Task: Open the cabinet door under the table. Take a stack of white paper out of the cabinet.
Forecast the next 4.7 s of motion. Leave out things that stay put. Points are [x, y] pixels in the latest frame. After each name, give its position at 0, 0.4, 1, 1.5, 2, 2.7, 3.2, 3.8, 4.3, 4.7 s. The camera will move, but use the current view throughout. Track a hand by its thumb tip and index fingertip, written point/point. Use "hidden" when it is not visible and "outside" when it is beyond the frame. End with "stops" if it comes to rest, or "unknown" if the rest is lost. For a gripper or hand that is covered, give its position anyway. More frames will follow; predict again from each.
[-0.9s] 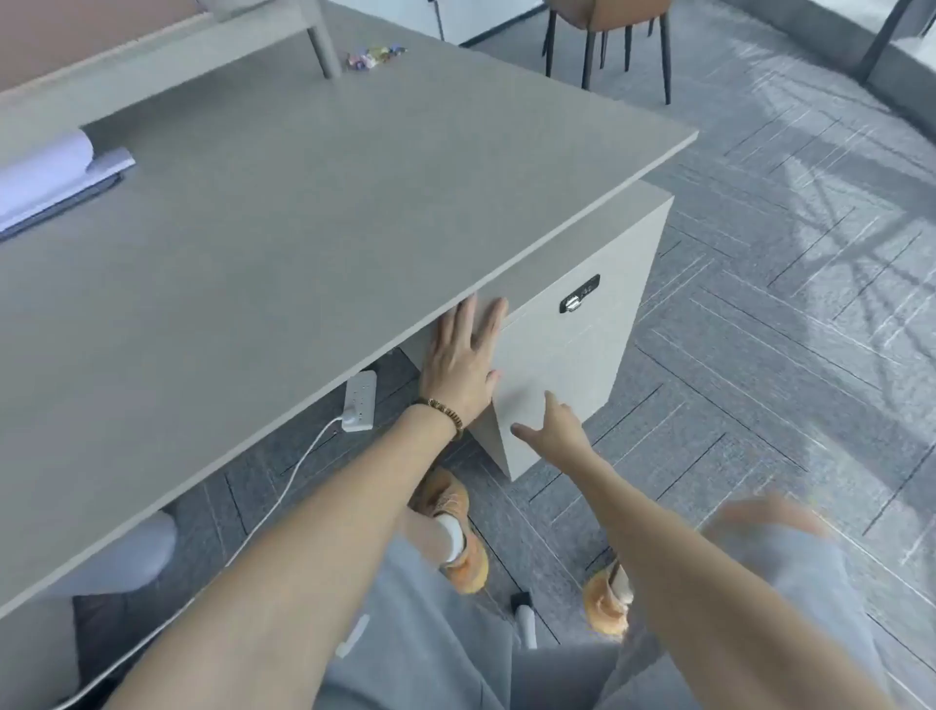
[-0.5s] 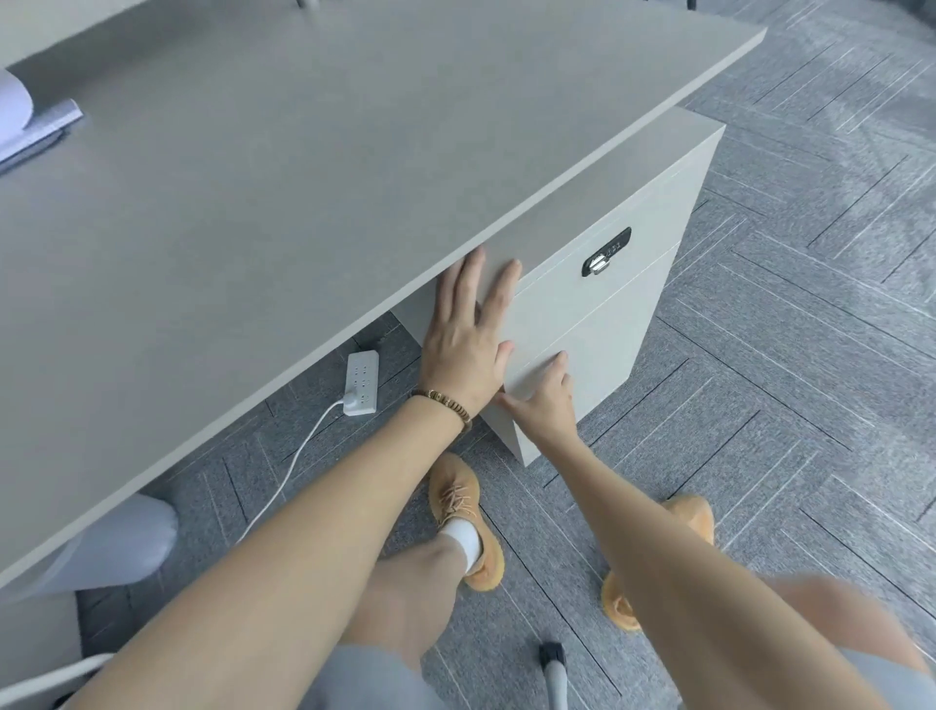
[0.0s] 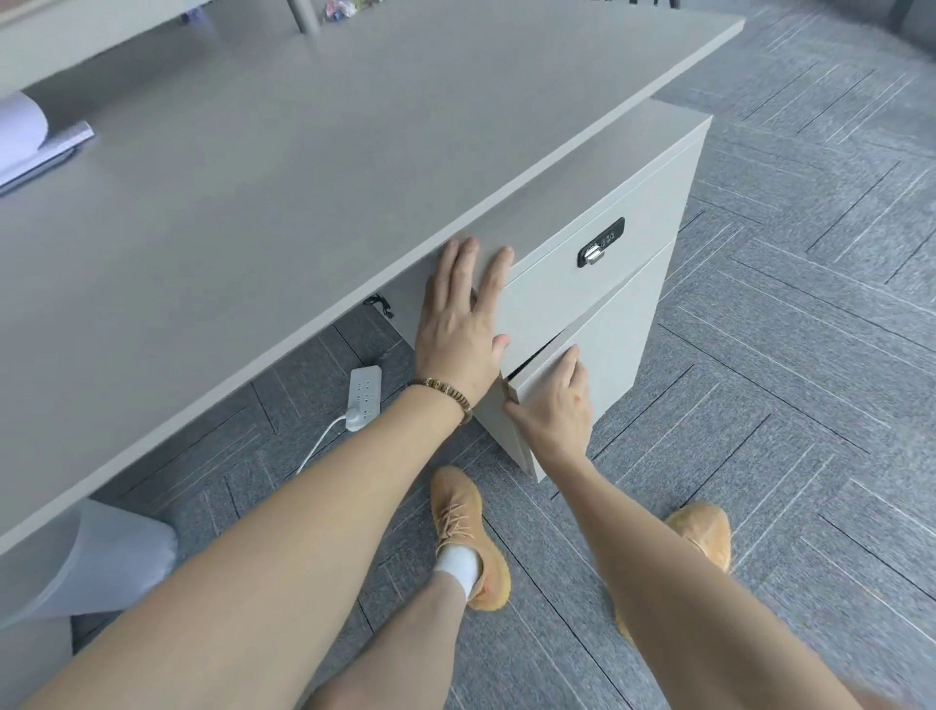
gray cabinet door: [600, 351] [636, 374] [726, 381] [736, 364] [776, 369] stops
stack of white paper: hidden [551, 389] [551, 389] [551, 389] [551, 389] [551, 389] [549, 390] [564, 405] [562, 409] [585, 420]
left hand: [502, 340]/[497, 253] [484, 346]/[496, 252] [510, 350]/[497, 256] [519, 344]/[496, 260] [603, 416]/[577, 352] [575, 443]/[550, 426] [557, 431]/[527, 430] [574, 459]/[543, 460] [567, 446]/[554, 462] [581, 449]/[563, 461]
right hand: [502, 394]/[578, 349] [605, 446]/[640, 371] [835, 425]/[838, 407] [793, 370]/[874, 326] [730, 346]/[767, 304] [589, 405]/[605, 385] [571, 391]/[590, 366] [610, 426]/[623, 423] [614, 420]/[619, 424] [636, 431]/[637, 430]

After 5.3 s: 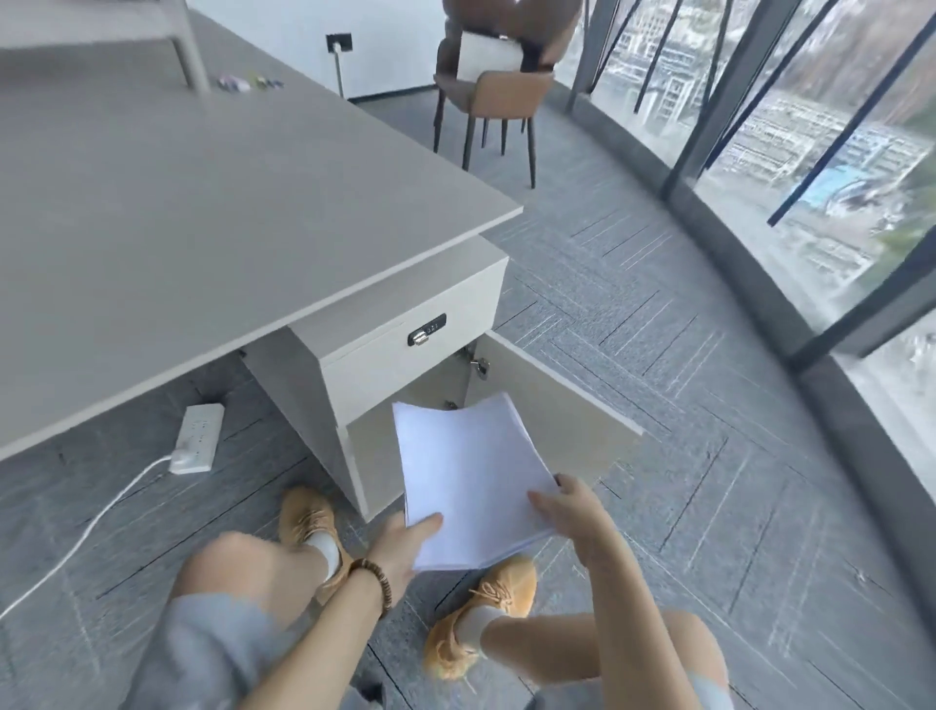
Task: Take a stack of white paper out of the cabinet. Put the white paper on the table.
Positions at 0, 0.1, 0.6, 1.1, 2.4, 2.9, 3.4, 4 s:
stack of white paper: [471, 483] [488, 489] [421, 464] [116, 319] outside [5, 76] [129, 130] [258, 138]
left hand: [448, 513]/[435, 510] [452, 522]/[453, 513] [320, 598]/[345, 519] outside/[54, 302] outside [2, 169]/outside [80, 152]/[45, 133] [217, 131]/[193, 141]
right hand: [534, 499]/[531, 495] [552, 506]/[556, 503] [582, 465]/[544, 443] [275, 287]/[286, 254] outside/[113, 22] [133, 114]/[142, 116] [191, 108]/[214, 120] [294, 121]/[310, 125]

